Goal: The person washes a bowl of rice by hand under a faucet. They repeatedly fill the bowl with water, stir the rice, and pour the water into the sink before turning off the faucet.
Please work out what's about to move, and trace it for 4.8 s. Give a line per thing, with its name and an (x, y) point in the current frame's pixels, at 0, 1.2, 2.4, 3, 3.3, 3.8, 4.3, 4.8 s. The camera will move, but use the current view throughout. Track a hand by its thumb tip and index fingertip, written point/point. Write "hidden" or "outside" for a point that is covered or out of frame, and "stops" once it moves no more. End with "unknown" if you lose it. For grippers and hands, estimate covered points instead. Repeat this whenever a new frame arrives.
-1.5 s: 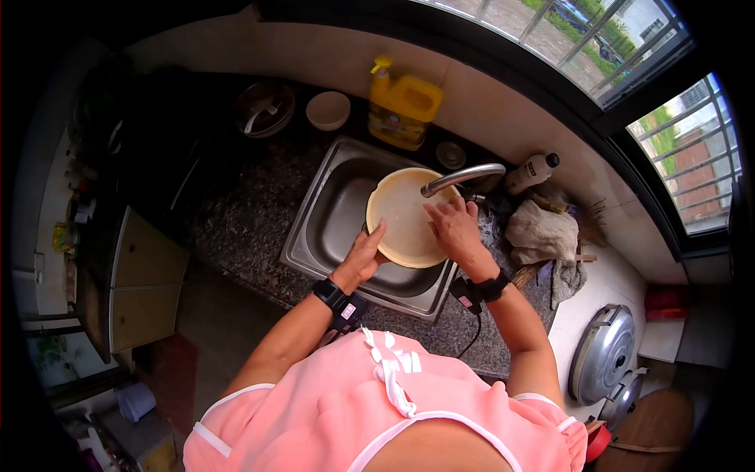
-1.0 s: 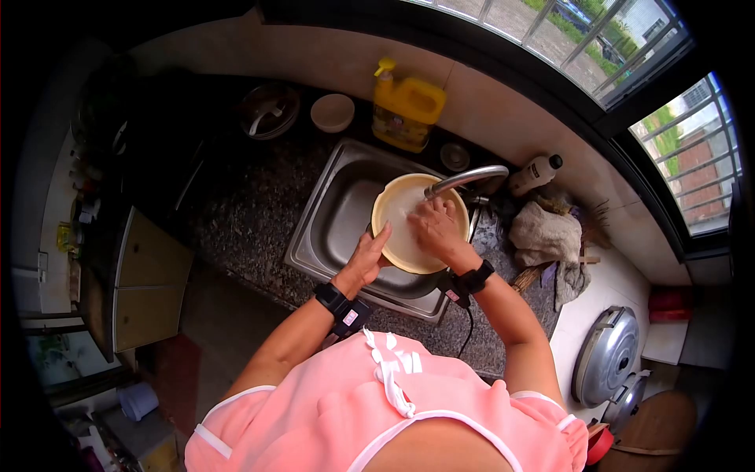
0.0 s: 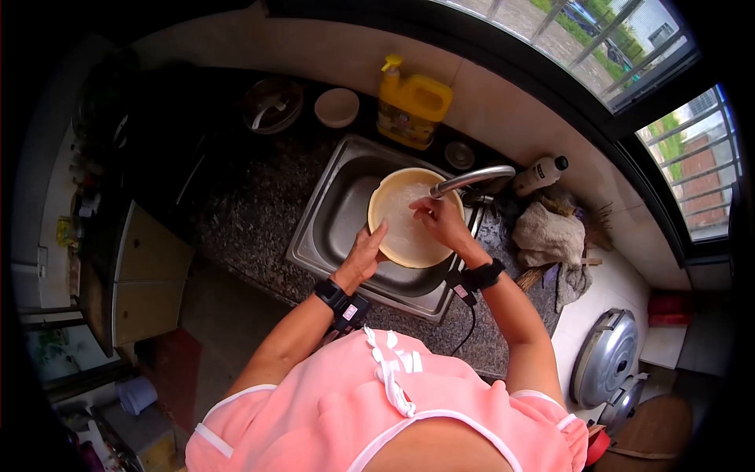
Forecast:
yellow plastic bowl of rice: (416, 217) (411, 216) (344, 225) (335, 222) (335, 220) (333, 214) (335, 204) (390, 211)
left hand: (386, 221)/(392, 217) (380, 221)/(389, 219) (313, 233)/(318, 225) (304, 230)/(306, 220) (305, 227)/(305, 217) (305, 224)/(303, 211) (309, 218)/(304, 205) (363, 216)/(366, 212)
right hand: (419, 214)/(414, 211) (447, 221)/(439, 214) (457, 240)/(451, 235) (457, 244)/(452, 239) (459, 245)/(453, 240) (458, 247)/(453, 241) (456, 247)/(451, 242) (430, 243)/(418, 243)

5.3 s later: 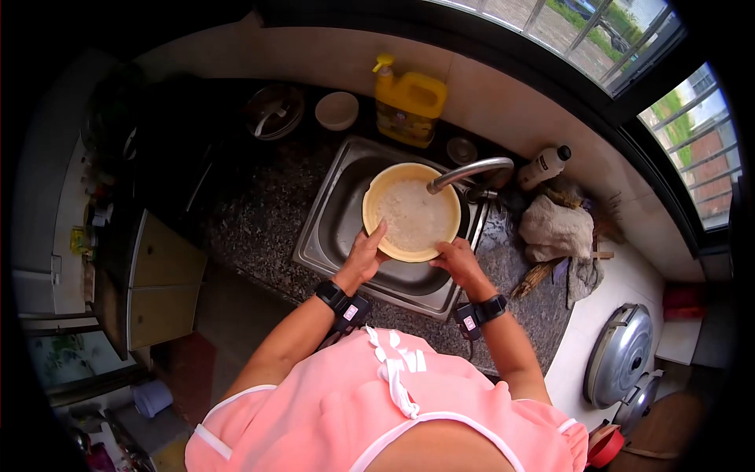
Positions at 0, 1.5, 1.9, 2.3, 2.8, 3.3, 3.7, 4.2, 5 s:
yellow plastic bowl of rice: (412, 212) (424, 218) (421, 213) (423, 218) stops
left hand: (384, 221)/(392, 217) (395, 238)/(400, 233) (396, 240)/(402, 228) (401, 244)/(408, 234) stops
right hand: (437, 241)/(429, 242) (451, 245)/(446, 251) (459, 235)/(463, 228) (437, 237)/(432, 235) (430, 228)/(425, 226) (413, 233)/(409, 203) (412, 233)/(413, 225) (418, 228)/(413, 196) (409, 234)/(399, 224)

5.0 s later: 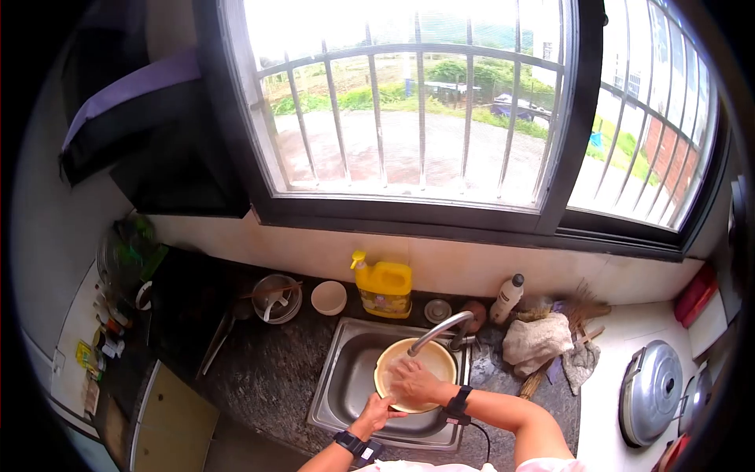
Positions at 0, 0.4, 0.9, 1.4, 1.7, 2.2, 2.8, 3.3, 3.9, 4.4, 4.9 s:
yellow plastic bowl of rice: (415, 375) (412, 372) (414, 374) (414, 373) (411, 372) (410, 373) (405, 375) (403, 375) stops
right hand: (402, 388)/(393, 382) (416, 384)/(411, 363) (405, 387)/(398, 372) (402, 392)/(392, 367) (403, 394)/(392, 368) (415, 375)/(411, 370) (423, 373)/(407, 360) (402, 384)/(391, 367) (404, 380)/(393, 365) (408, 393)/(392, 373) (412, 376)/(404, 373)

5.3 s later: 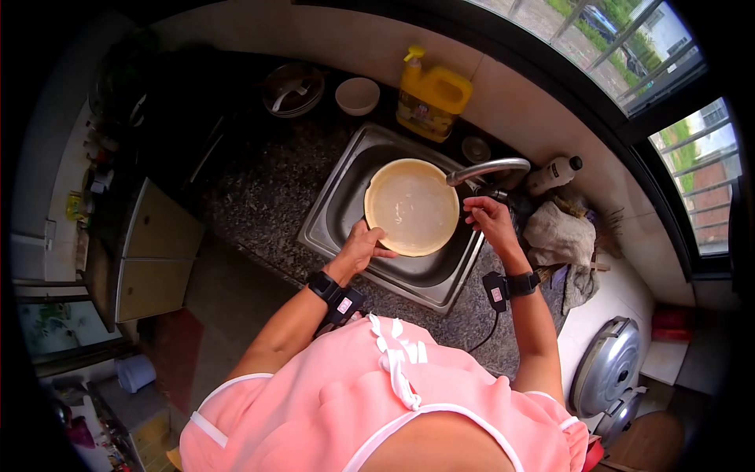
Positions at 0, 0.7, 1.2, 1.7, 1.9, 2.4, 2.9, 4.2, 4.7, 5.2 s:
yellow plastic bowl of rice: (412, 206) (380, 203) (368, 197) (367, 190) (366, 187) (365, 181) (366, 177) (444, 207) (442, 200) (442, 195)
left hand: (387, 230)/(392, 220) (354, 230)/(360, 217) (341, 226)/(343, 209) (339, 220)/(338, 202) (338, 219)/(338, 198) (337, 212)/(335, 189) (339, 209)/(337, 185) (412, 230)/(414, 220) (411, 215)/(414, 212) (404, 215)/(402, 200)
right hand: (473, 209)/(465, 203) (478, 229)/(472, 222) (476, 232)/(469, 226) (476, 233)/(470, 228) (477, 234)/(471, 229) (477, 236)/(470, 230) (474, 238)/(467, 232) (473, 236)/(463, 239) (464, 231)/(456, 233) (463, 227)/(455, 228)

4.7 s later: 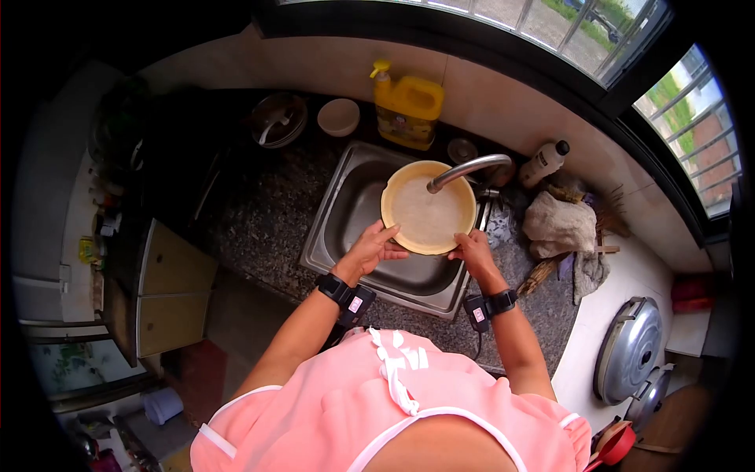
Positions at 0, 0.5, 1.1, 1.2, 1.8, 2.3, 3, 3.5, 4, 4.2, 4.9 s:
yellow plastic bowl of rice: (428, 208) (428, 203) (431, 212) (427, 218) (419, 218) (420, 218) (424, 212) (427, 220) (430, 217) (428, 223) (417, 228)
left hand: (398, 227)/(402, 224) (391, 228)/(390, 214) (388, 238)/(382, 219) (385, 241)/(379, 223) (379, 242)/(373, 224) (380, 244)/(374, 226) (381, 241)/(375, 221) (385, 246)/(381, 226) (387, 245)/(384, 225) (385, 248)/(383, 228) (374, 252)/(372, 235)
right hand: (455, 235)/(449, 238) (454, 232)/(447, 233) (456, 239)/(449, 242) (453, 243)/(446, 247) (448, 242)/(442, 245) (450, 242)/(443, 246) (452, 237)/(445, 241) (455, 244)/(448, 248) (455, 244)/(449, 246) (454, 249)/(448, 252) (445, 252)/(439, 257)

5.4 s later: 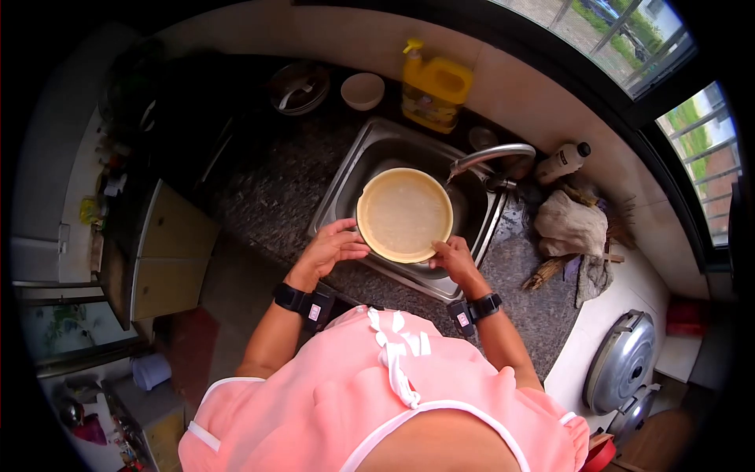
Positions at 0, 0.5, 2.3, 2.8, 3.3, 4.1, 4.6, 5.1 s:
yellow plastic bowl of rice: (405, 215) (389, 218) (388, 222) (392, 220) (405, 209) (443, 202) (437, 208) (442, 210)
left hand: (356, 232)/(359, 224) (341, 228)/(343, 225) unknown
right hand: (432, 241)/(427, 246) (421, 244)/(415, 251) (420, 248)/(413, 256) (423, 248)/(414, 255) (435, 233)/(430, 239) (464, 233)/(457, 231) (458, 238)/(452, 237) (463, 241)/(456, 239)

